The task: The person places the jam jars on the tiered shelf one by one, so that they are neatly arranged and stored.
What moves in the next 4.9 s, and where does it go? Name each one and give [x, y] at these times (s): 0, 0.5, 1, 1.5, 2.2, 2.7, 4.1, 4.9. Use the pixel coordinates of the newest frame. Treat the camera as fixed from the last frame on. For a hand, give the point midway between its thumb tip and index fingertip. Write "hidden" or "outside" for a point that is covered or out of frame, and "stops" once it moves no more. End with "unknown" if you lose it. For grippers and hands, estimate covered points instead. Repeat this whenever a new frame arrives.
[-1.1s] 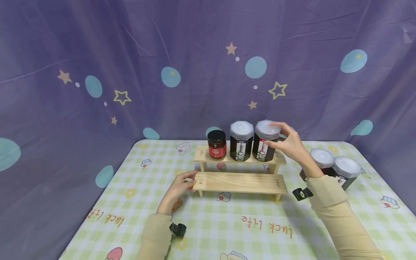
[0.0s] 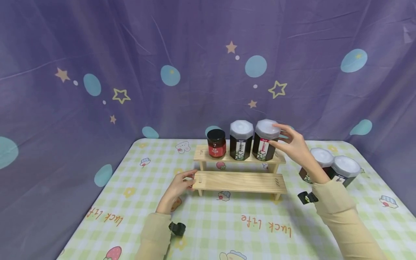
right hand: [267, 133] [275, 135] [289, 144] [303, 152] [318, 159] [327, 161] [336, 165] [335, 166]

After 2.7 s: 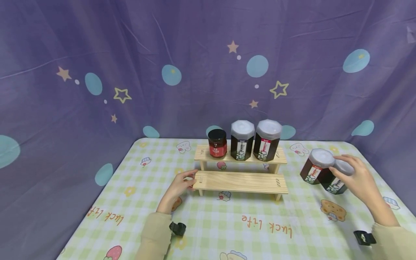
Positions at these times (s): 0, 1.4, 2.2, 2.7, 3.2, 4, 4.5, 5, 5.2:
dark jam jar with black-and-white label: [340, 176] [340, 176] [341, 176] [341, 176] [341, 176] [342, 183] [330, 184] [306, 182] [297, 180]
right hand: [328, 162] [338, 166] [336, 166] [337, 167] [337, 168] [336, 174] [325, 175] [303, 175] [293, 174]

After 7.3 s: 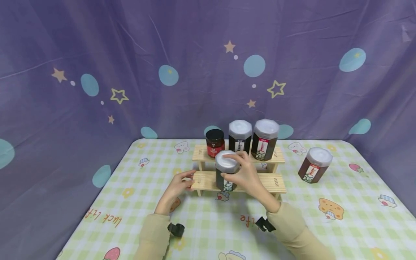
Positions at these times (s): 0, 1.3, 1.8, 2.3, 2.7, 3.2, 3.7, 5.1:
dark jam jar with black-and-white label: [227, 171] [217, 170] stops
right hand: [218, 166] [207, 165] [208, 165] [216, 165] [223, 166] [235, 167] [253, 167] [297, 159]

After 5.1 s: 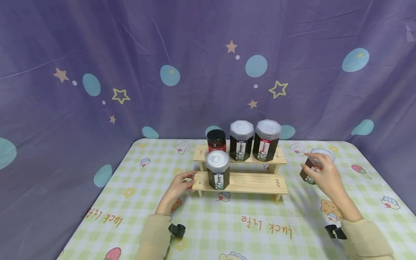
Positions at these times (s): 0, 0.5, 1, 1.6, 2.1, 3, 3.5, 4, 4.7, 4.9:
reddish jam jar with red label: [316, 166] [316, 166] [316, 166] [316, 166] [315, 166] [316, 166] [315, 166] [314, 167] [304, 169] [300, 170]
right hand: [299, 160] [307, 157] [310, 155] [312, 155] [311, 157] [311, 157] [311, 158] [310, 157] [301, 160] [297, 161]

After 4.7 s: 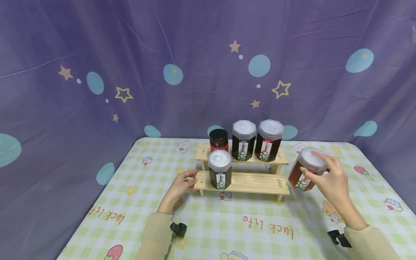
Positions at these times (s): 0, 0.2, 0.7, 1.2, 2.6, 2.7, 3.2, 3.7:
reddish jam jar with red label: [307, 170] [302, 170] [289, 172] [277, 172] [260, 172] stops
right hand: [303, 161] [299, 161] [285, 163] [271, 163] [253, 165] [252, 165] [250, 165] [249, 166]

